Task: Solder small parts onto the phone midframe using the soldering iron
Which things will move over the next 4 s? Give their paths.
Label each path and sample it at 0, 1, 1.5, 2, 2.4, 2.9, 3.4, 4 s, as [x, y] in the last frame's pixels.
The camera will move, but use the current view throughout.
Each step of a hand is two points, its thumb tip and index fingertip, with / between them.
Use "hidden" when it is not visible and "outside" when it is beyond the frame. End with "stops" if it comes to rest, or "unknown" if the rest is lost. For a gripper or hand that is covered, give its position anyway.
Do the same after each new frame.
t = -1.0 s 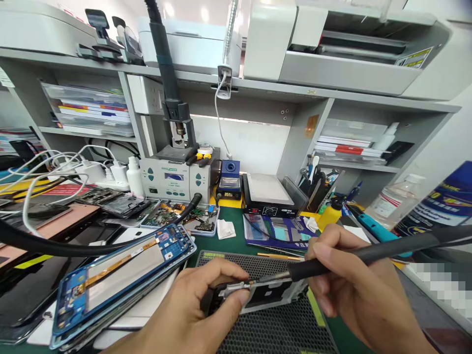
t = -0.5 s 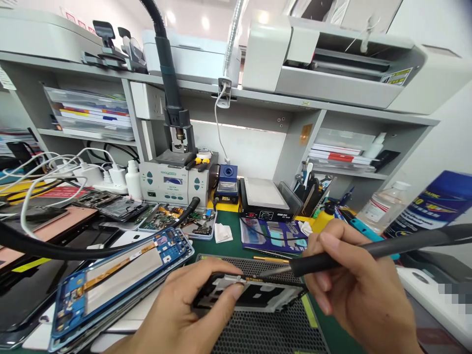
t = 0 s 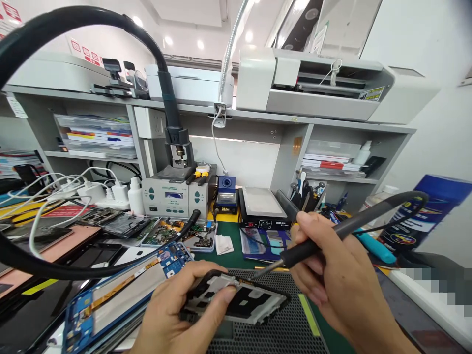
black soldering iron: [328, 237] [345, 266] stops
left hand: [225, 284]/[229, 277] [229, 289]/[236, 286] [230, 291]/[236, 287] [231, 287]/[237, 284] [230, 289]/[235, 288] [230, 290]/[236, 287] [229, 291]/[235, 286] [230, 290]/[237, 282]
right hand: [298, 209]/[299, 243] [305, 228]/[310, 272] [302, 229]/[307, 273] [305, 230]/[307, 276] [303, 230]/[303, 275] [304, 230]/[307, 277] [304, 231]/[315, 278] [304, 230]/[309, 276]

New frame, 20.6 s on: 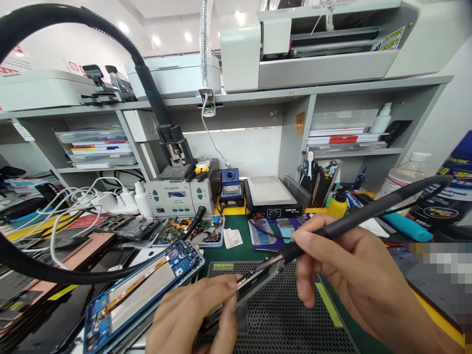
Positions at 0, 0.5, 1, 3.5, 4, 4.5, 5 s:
black soldering iron: [332, 230] [345, 220] [337, 228] [339, 227] [335, 235] [336, 236] [334, 231]
silver and black phone midframe: hidden [253, 298] [265, 319] hidden [262, 318] [263, 319] [266, 316]
right hand: [295, 231]/[301, 250] [297, 208]/[296, 237] [287, 222]/[303, 255] [289, 216]/[305, 254] [292, 221]/[295, 235] [292, 222]/[294, 235] [290, 218]/[295, 234]

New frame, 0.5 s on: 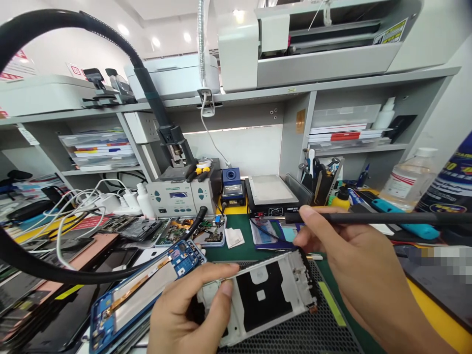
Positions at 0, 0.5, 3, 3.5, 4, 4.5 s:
black soldering iron: [347, 218] [338, 227] [341, 226] [336, 233] [337, 235] [335, 229]
silver and black phone midframe: [254, 297] [266, 318] hidden [264, 317] [264, 318] [267, 315]
left hand: [225, 280]/[237, 272] [232, 293]/[251, 288] unknown
right hand: [298, 207]/[297, 236] [287, 221]/[304, 254] [290, 215]/[306, 253] [293, 220]/[296, 234] [292, 221]/[295, 234] [291, 217]/[296, 233]

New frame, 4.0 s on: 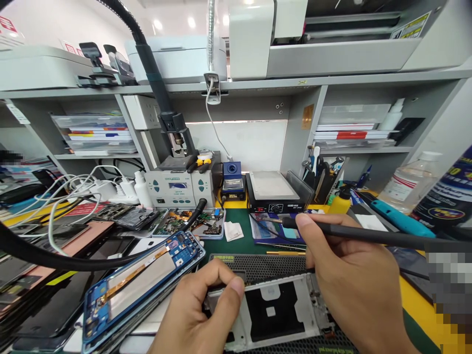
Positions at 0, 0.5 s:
left hand: [239, 271]/[234, 307] [237, 271]/[246, 295]

